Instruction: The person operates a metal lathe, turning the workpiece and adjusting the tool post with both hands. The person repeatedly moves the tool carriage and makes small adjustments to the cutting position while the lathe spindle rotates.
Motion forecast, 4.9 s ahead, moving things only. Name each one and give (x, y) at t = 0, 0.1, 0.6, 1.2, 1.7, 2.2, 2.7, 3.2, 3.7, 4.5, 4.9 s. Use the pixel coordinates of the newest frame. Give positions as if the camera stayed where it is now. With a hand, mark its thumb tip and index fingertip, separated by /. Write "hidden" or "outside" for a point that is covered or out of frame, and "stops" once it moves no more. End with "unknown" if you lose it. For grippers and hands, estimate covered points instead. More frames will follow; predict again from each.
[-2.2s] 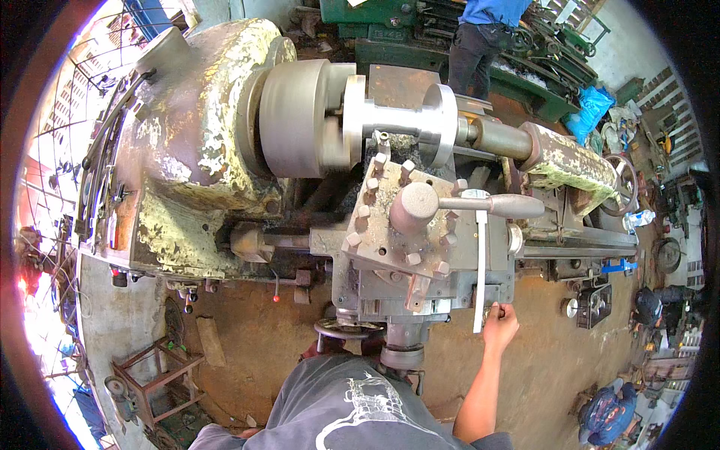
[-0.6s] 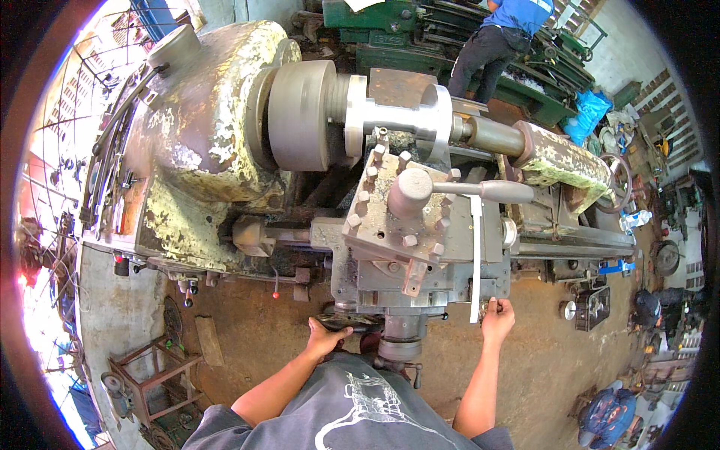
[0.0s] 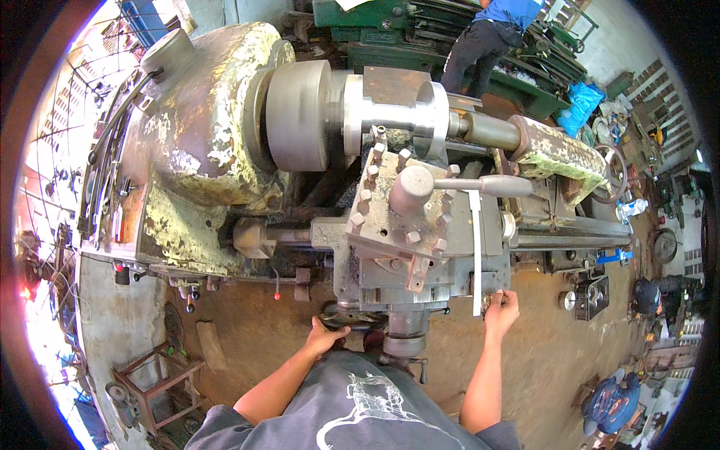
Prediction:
left hand: (347, 328)/(320, 318) (334, 336)/(318, 320) (293, 375)/(292, 373) (304, 363)/(292, 358) (355, 324)/(317, 312) (354, 321)/(312, 314) (343, 322)/(310, 314) (338, 323)/(307, 313) (332, 322)/(307, 312) (334, 323)/(334, 325) (339, 315)/(332, 322)
right hand: (500, 291)/(501, 294) (501, 290)/(502, 292) (495, 286)/(496, 285) (506, 288)/(506, 285) (522, 340)/(521, 340) (500, 287)/(500, 292) (499, 289)/(497, 292) (496, 290)/(495, 292) (495, 291)/(494, 294) (447, 314)/(443, 316) (446, 307)/(441, 308)

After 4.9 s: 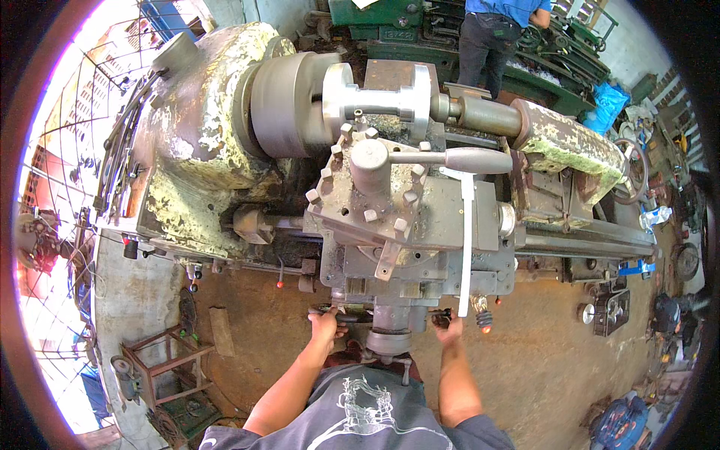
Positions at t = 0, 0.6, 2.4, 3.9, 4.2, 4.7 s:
right hand: (453, 309)/(447, 310) (455, 312)/(449, 312) (505, 318)/(498, 318) (497, 297)/(497, 302) stops

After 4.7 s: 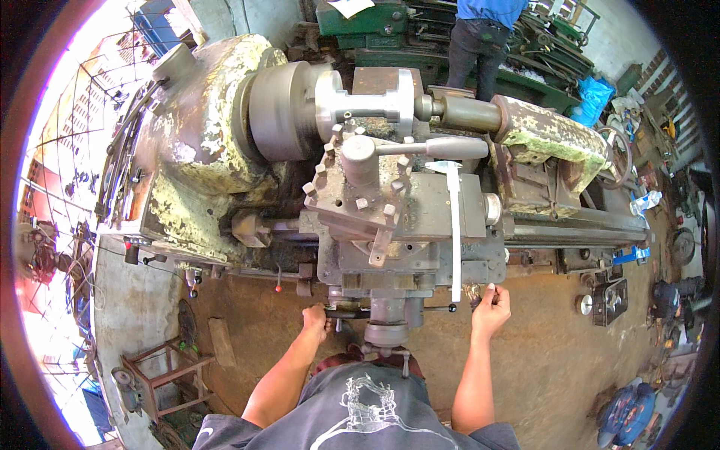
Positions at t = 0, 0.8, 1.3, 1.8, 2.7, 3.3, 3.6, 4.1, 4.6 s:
dark carriage handwheel: (344, 312) (347, 311) (344, 312) (348, 315) (357, 322) (353, 318) stops
left hand: (320, 304)/(324, 311) (319, 301)/(325, 303) (349, 314)/(341, 313) (319, 306)/(325, 313) (329, 314)/(332, 313) (327, 308)/(328, 310) (330, 311)/(328, 317) (324, 310)/(326, 317) (326, 309)/(317, 316)
right hand: (492, 286)/(492, 290) (489, 310)/(489, 312) (402, 337)/(419, 319) (394, 341)/(410, 321) (380, 343)/(424, 319) (390, 347)/(415, 316) (423, 331)/(424, 317) (474, 313)/(472, 314) (460, 307)/(456, 307)

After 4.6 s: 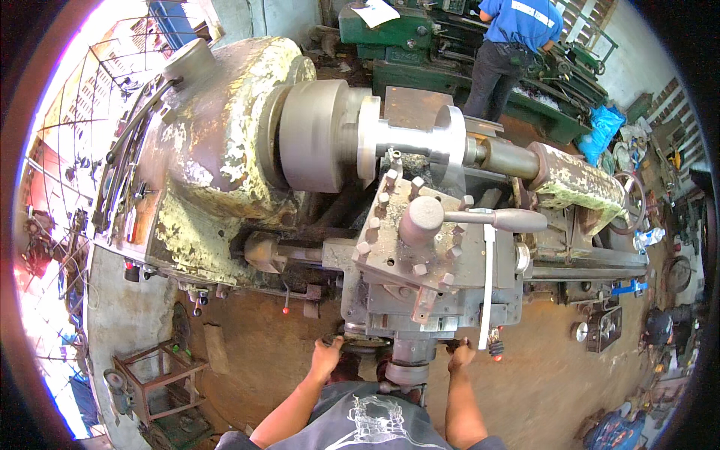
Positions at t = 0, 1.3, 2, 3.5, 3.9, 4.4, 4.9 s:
left hand: (338, 338)/(327, 342) (349, 337)/(345, 339) (352, 340)/(340, 341) (344, 338)/(337, 340) (340, 335)/(337, 339) (359, 347)/(319, 338) (353, 347)/(317, 340)
right hand: (466, 337)/(462, 337) (505, 323)/(503, 325) stops

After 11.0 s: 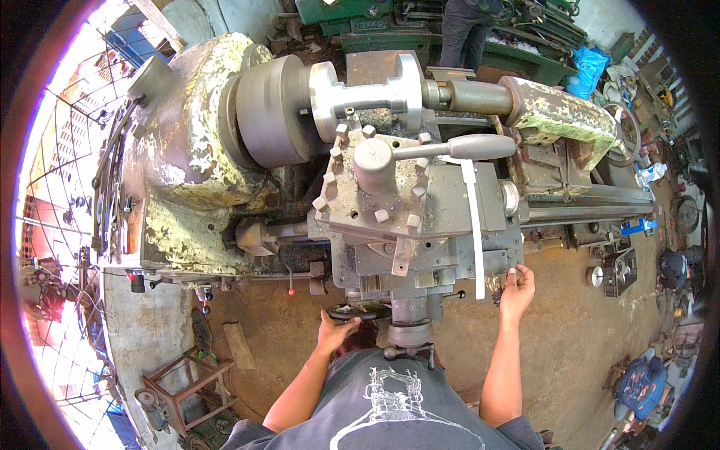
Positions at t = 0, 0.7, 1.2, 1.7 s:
right hand: (512, 271)/(516, 267) (513, 271)/(516, 267) (513, 271)/(516, 268) (492, 309)/(489, 310)

